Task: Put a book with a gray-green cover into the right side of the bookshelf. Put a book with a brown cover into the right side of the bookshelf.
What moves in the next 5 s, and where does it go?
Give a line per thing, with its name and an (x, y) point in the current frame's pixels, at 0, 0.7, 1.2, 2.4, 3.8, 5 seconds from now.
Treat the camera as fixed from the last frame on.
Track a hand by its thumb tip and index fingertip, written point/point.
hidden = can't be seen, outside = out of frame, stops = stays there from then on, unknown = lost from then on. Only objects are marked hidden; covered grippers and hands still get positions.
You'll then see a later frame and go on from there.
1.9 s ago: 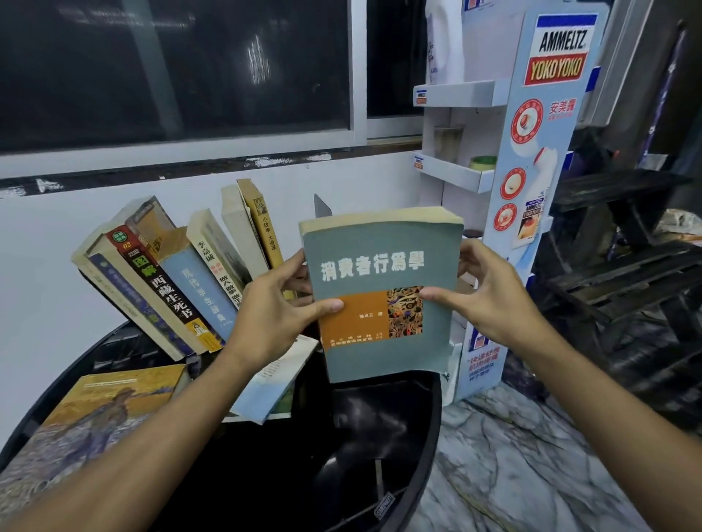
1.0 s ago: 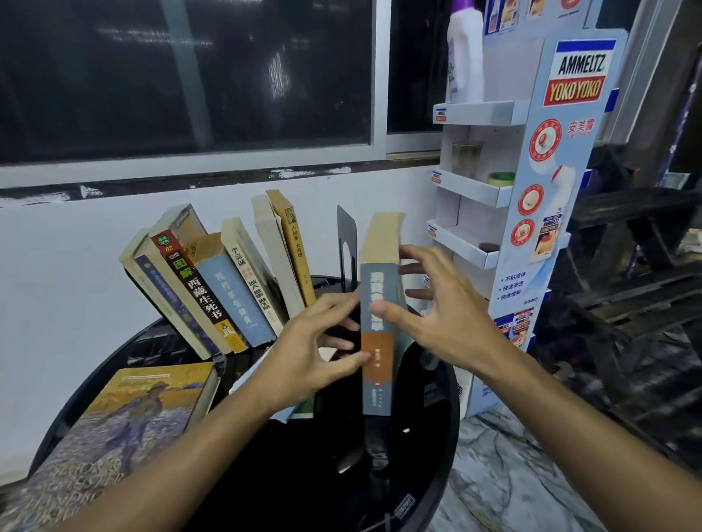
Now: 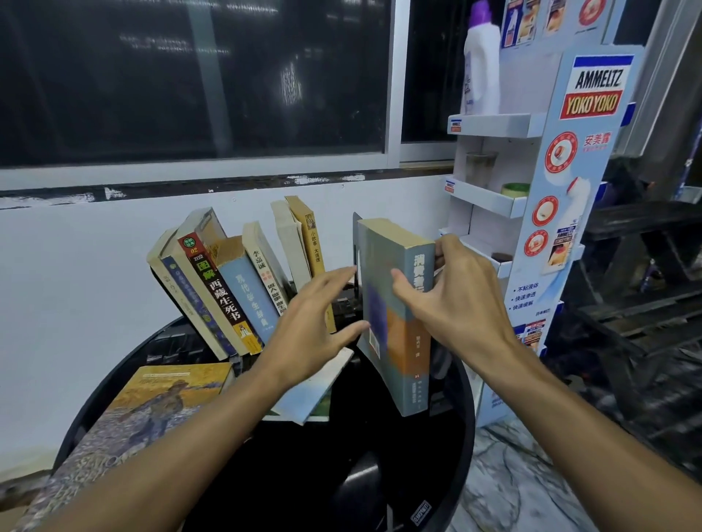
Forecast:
thick gray-green book with orange band: (399, 316) (370, 276) (353, 269) (332, 264) (330, 268) (315, 275)
brown and yellow book with painted cover: (137, 428) (137, 428) (137, 428) (137, 428) (137, 428) (71, 490)
left hand: (369, 320)/(355, 261) (323, 250)/(314, 199) (313, 251)/(303, 203) (312, 250)/(300, 201) (310, 252)/(300, 204) (117, 442)/(105, 398)
right hand: (394, 269)/(425, 263) (364, 223)/(394, 220) (345, 213)/(373, 207) (321, 235)/(342, 225) (328, 278)/(337, 250) (198, 426)/(225, 401)

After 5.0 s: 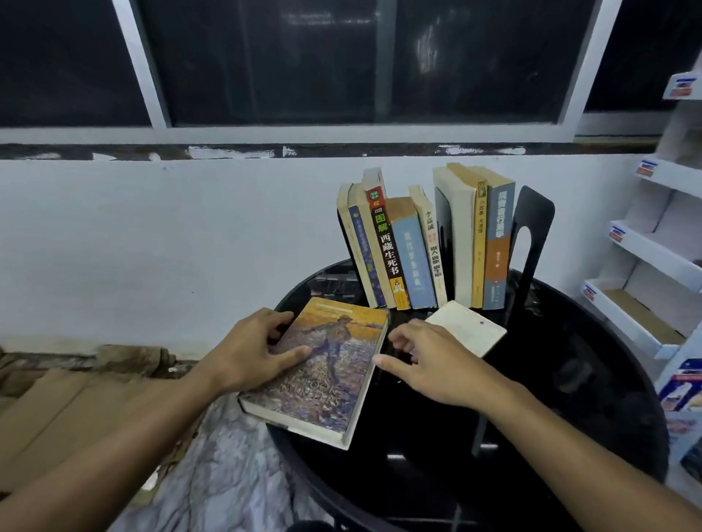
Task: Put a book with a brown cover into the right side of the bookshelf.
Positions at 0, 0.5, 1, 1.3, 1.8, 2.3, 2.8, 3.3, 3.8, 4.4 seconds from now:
brown and yellow book with painted cover: (321, 367) (322, 371) (332, 377) (333, 374) (325, 316) (332, 310) (318, 305) (372, 311) (404, 309) (450, 302)
left hand: (313, 348)/(299, 313) (306, 360)/(287, 350) (311, 364)/(285, 381) (311, 360)/(275, 385) (303, 336)/(261, 268) (310, 341)/(280, 273) (299, 359)/(290, 291) (371, 347)/(350, 266) (423, 349)/(384, 260) (432, 308)/(410, 249)
right hand: (373, 355)/(388, 341) (351, 358)/(381, 360) (343, 356)/(378, 364) (344, 361)/(360, 348) (346, 321)/(364, 267) (357, 319)/(383, 263) (277, 325)/(340, 263) (368, 276)/(386, 240) (388, 258)/(412, 264) (458, 232)/(473, 241)

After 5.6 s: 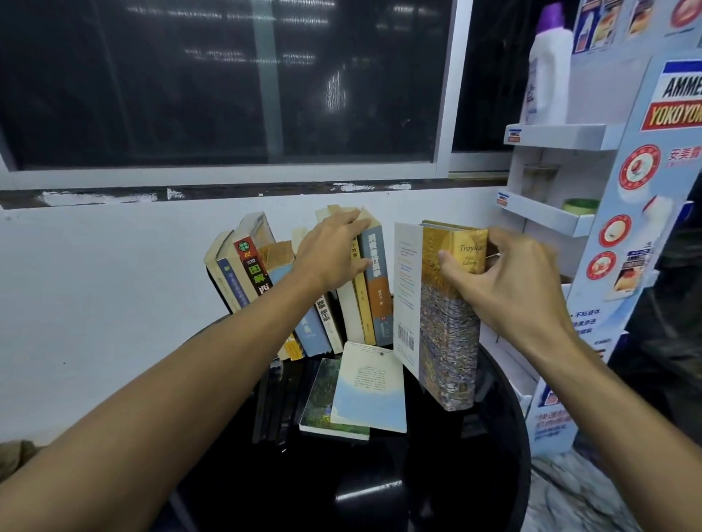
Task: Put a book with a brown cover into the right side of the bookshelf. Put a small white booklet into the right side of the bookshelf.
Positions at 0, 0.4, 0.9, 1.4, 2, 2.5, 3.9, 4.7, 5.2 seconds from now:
brown and yellow book with painted cover: (441, 313) (426, 305) (415, 283) (398, 272) (392, 274) stops
left hand: (372, 260)/(367, 215) (364, 251)/(357, 217) (362, 252)/(356, 217) (362, 250)/(356, 217) (362, 250)/(356, 217) (363, 251)/(357, 218) (350, 337)/(342, 301) (354, 384)/(350, 355) (350, 379)/(348, 352)
right hand: (441, 249)/(463, 260) (426, 242)/(452, 259) (408, 229)/(429, 238) (394, 233)/(410, 237) (388, 247)/(402, 249) (398, 279)/(400, 261) (396, 330)/(406, 311) (381, 383)/(390, 367) (379, 374)/(383, 359)

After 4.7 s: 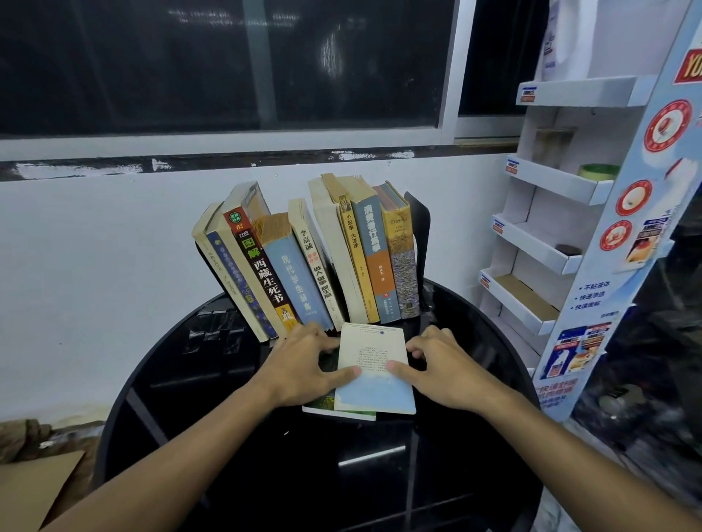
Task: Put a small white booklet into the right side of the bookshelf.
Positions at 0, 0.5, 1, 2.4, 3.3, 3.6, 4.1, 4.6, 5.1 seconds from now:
small white and pale blue booklet: (374, 367) (371, 367) (360, 337) (338, 302) (315, 290) (307, 277) (302, 259) (306, 271) (313, 282)
left hand: (359, 363)/(353, 333) (355, 359)/(351, 330) (341, 327)/(337, 280) (309, 256)/(299, 210) (294, 254)/(294, 223) (295, 253)/(293, 221) (297, 253)/(297, 218) (296, 253)/(293, 221) (297, 253)/(293, 215)
right hand: (387, 362)/(396, 344) (385, 353)/(388, 337) (386, 321)/(399, 307) (348, 276)/(361, 268) (327, 258)/(338, 249) (323, 249)/(327, 241) (315, 259)/(324, 258) (316, 281)/(316, 252) (336, 295)/(322, 259)

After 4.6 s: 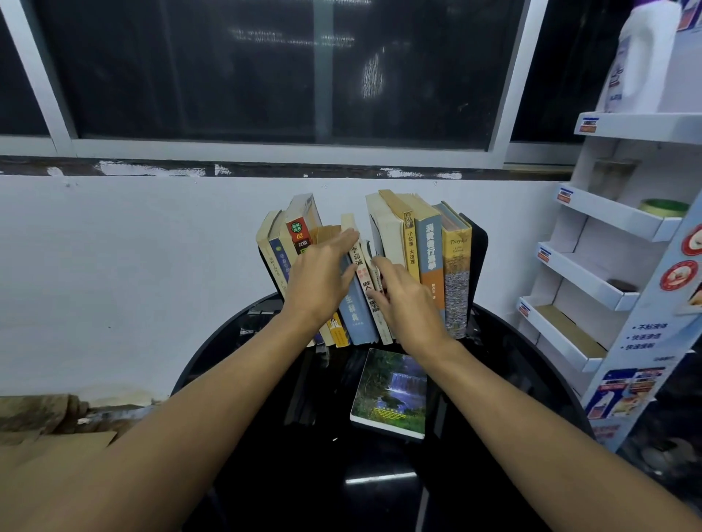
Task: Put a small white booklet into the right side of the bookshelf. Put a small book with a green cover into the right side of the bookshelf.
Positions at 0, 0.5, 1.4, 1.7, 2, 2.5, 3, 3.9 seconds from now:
small white and pale blue booklet: (375, 283) (381, 294) stops
small green book with waterfall cover: (391, 392) (391, 392) (391, 392) (391, 392) (391, 392) (395, 393) (395, 389) (395, 365)
left hand: (356, 264)/(355, 234) (356, 264)/(356, 228) (365, 268)/(358, 230) (367, 297)/(366, 263) (377, 359)/(365, 325) (385, 388)/(360, 362) (388, 387)/(374, 364) (378, 362)/(367, 309)
right hand: (370, 293)/(373, 264) (388, 309)/(379, 272) (384, 306)/(375, 265) (399, 318)/(400, 288) (416, 357)/(423, 332) (410, 383)/(427, 363) (402, 380)/(417, 364) (411, 352)/(428, 333)

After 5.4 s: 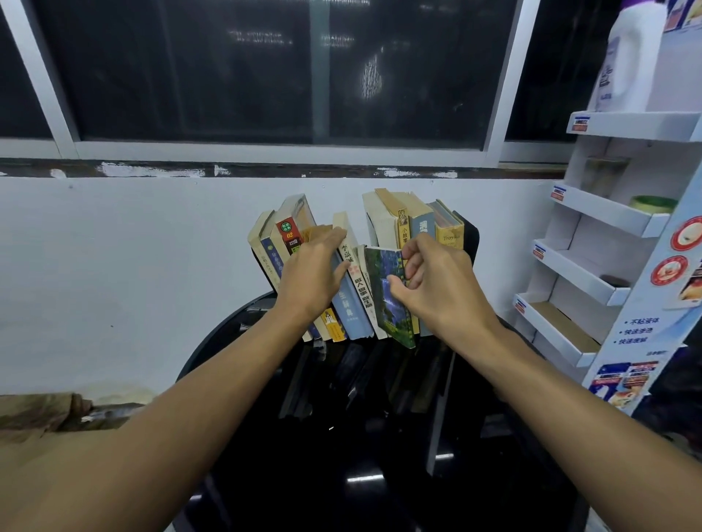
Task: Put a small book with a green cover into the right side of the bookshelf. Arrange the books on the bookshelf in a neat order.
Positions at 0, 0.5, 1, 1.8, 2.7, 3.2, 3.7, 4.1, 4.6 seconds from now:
small green book with waterfall cover: (391, 296) (382, 284) (375, 273) (379, 287) (381, 290) (377, 294) stops
row of assorted books: (296, 261) (296, 261) (296, 261) (296, 261) (296, 261) (319, 278) (322, 284) (331, 279) (342, 278)
left hand: (350, 262)/(347, 238) (349, 261)/(345, 236) (349, 262)/(346, 232) (350, 261)/(346, 233) (357, 265)/(349, 229) (320, 326)/(277, 271) (316, 298)/(259, 257) (332, 298)/(272, 255) (343, 304)/(290, 254)
right hand: (389, 274)/(401, 260) (383, 261)/(390, 249) (373, 274)/(376, 250) (382, 280)/(377, 258) (385, 286)/(382, 261) (351, 271)/(344, 250) (286, 240)/(270, 212) (290, 234)/(273, 206) (305, 244)/(292, 224)

